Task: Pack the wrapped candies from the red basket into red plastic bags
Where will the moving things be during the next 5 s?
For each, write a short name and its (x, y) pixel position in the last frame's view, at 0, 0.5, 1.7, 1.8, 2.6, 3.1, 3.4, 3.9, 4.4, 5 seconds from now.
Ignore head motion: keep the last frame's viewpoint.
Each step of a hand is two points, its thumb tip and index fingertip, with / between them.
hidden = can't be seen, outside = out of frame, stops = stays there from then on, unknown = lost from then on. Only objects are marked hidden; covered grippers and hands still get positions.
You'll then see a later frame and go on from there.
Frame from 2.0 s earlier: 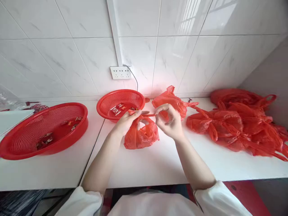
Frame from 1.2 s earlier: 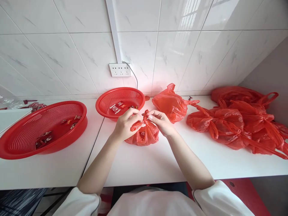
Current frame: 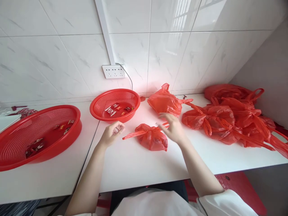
filled red plastic bag: (152, 137) (188, 135) (229, 127) stops
red plastic bag stuffed with spare bags: (165, 102) (165, 102) (159, 116) (158, 124) (158, 123) (163, 103) (158, 107) stops
red plastic bag: hidden hidden hidden hidden (173, 111) (168, 117) (152, 129) (149, 127) (147, 138) (145, 134)
left hand: (125, 129)/(124, 129) (121, 127)/(120, 130) (130, 142)/(132, 145) (141, 146)/(143, 148) (159, 134)/(157, 125) (146, 107)/(155, 106) (155, 133)/(154, 117) (129, 131)/(132, 120) (148, 143)/(153, 144) (129, 141)/(128, 139)
right hand: (158, 125)/(158, 118) (199, 129)/(190, 125) (162, 136)/(158, 137) (160, 151)/(159, 151) (194, 108)/(194, 109) (191, 122)/(184, 123) (152, 141)/(152, 131) (169, 122)/(165, 123) (157, 133)/(155, 134) (176, 127)/(175, 119)

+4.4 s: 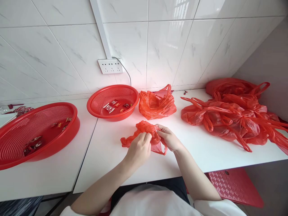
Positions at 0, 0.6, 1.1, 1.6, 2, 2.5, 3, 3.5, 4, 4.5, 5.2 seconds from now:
red plastic bag: (145, 136) (143, 132) (143, 140) (140, 144) (138, 139) (136, 136) stops
round red mesh basket: (113, 102) (113, 102) (113, 102) (113, 102) (113, 102) (113, 102) (113, 99) (123, 93) (124, 92) (126, 92) (116, 92)
red and white KitKat packet: (109, 108) (109, 108) (109, 108) (109, 108) (109, 108) (109, 108) (109, 108) (109, 108) (132, 121) (138, 106) (136, 125)
left hand: (146, 141)/(151, 142) (128, 139)/(126, 136) (130, 151)/(134, 142) (133, 144)/(136, 144) (130, 147)/(134, 129) (115, 117)/(121, 120) (117, 122)/(117, 121) (124, 125)/(125, 122) (126, 126)/(129, 122) (127, 126)/(127, 121) (123, 124)/(123, 122)
right hand: (155, 131)/(153, 131) (175, 124)/(174, 115) (148, 140)/(143, 137) (149, 135)/(150, 136) (151, 144)/(143, 126) (144, 136)/(140, 135) (138, 130)/(135, 127) (142, 113)/(137, 112) (134, 127)/(128, 119) (144, 105)/(144, 105) (141, 124)/(137, 124)

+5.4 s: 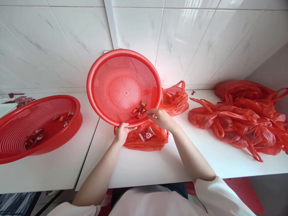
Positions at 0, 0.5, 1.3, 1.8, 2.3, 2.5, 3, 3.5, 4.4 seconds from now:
round red mesh basket: (124, 88) (138, 88) (123, 84) (135, 87) (126, 84) (133, 85) (136, 86) (125, 82) (130, 85)
small red and orange wrapped candy: (135, 111) (135, 111) (135, 111) (135, 111) (135, 111) (135, 114) (136, 121) (137, 125) (143, 143)
left hand: (129, 123)/(128, 121) (133, 127)/(134, 121) (126, 123)/(128, 121) (131, 125)/(131, 121) (128, 123)/(131, 120) (131, 125)/(132, 120) (133, 126)/(134, 121) (127, 123)/(131, 121) (129, 124)/(129, 120)
right hand: (151, 117)/(146, 115) (143, 121)/(139, 119) (148, 112)/(148, 116) (141, 130)/(136, 120) (144, 119)/(136, 116) (142, 120)/(138, 113) (138, 131)/(135, 121) (141, 124)/(136, 125) (145, 120)/(139, 116)

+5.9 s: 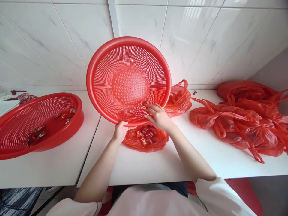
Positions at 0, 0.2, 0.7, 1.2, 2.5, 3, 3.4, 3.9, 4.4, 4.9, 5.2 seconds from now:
red plastic bag: (146, 138) (146, 138) (146, 138) (146, 138) (146, 138) (146, 138) (146, 137) (146, 137) (159, 135) (156, 148) (154, 147)
round red mesh basket: (129, 82) (138, 83) (118, 79) (125, 76) outside (34, 135) (39, 130) stops
round red mesh basket: (38, 125) (38, 125) (38, 125) (38, 125) (116, 99) (120, 98) stops
left hand: (128, 122)/(130, 120) (131, 124)/(131, 120) (124, 120)/(125, 117) (116, 119)/(123, 113) (124, 122)/(118, 119) unknown
right hand: (146, 117)/(144, 111) (146, 118)/(146, 109) (145, 126)/(142, 125) (153, 111)/(154, 105) (89, 147)/(87, 133) (76, 139)/(77, 129) (107, 140)/(104, 132) (172, 127)/(171, 121) (182, 97)/(176, 91) (165, 117)/(161, 111) (170, 135)/(170, 137)

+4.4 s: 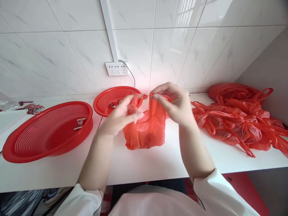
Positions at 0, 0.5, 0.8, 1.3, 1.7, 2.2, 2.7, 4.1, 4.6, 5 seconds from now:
red plastic bag: (145, 127) (143, 139) (142, 138) (142, 146) (144, 149) (147, 142) (147, 138) (257, 115) stops
left hand: (142, 113)/(142, 99) (144, 106)/(148, 116) (136, 109)/(147, 115) (137, 136)/(151, 127) (145, 138)/(151, 137) (116, 132)/(122, 137) (123, 135)/(119, 126) (123, 145)/(128, 145) (124, 143)/(129, 144) (129, 145)/(134, 147)
right hand: (157, 97)/(154, 93) (151, 114)/(148, 110) (154, 128)/(155, 129) (150, 121)/(143, 115) (144, 127)/(142, 126) (170, 114)/(168, 120) (143, 139)/(145, 123) (162, 101)/(163, 100) (169, 92)/(167, 92) unknown

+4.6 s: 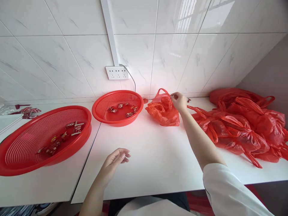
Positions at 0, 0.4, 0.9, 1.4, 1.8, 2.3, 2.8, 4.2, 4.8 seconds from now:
red plastic bag stuffed with spare bags: (164, 111) (164, 108) (165, 104) (168, 111) stops
red plastic bag: hidden hidden (172, 104) (188, 76) (146, 131) (147, 134) (147, 137) (140, 145) (141, 148)
left hand: (124, 153)/(129, 154) (129, 156)/(135, 157) (133, 153)/(137, 154) (139, 149)/(144, 150) (140, 137)/(136, 126) (127, 140)/(128, 145) (144, 150)/(139, 159) (136, 146)/(136, 147) (126, 154)/(135, 140)

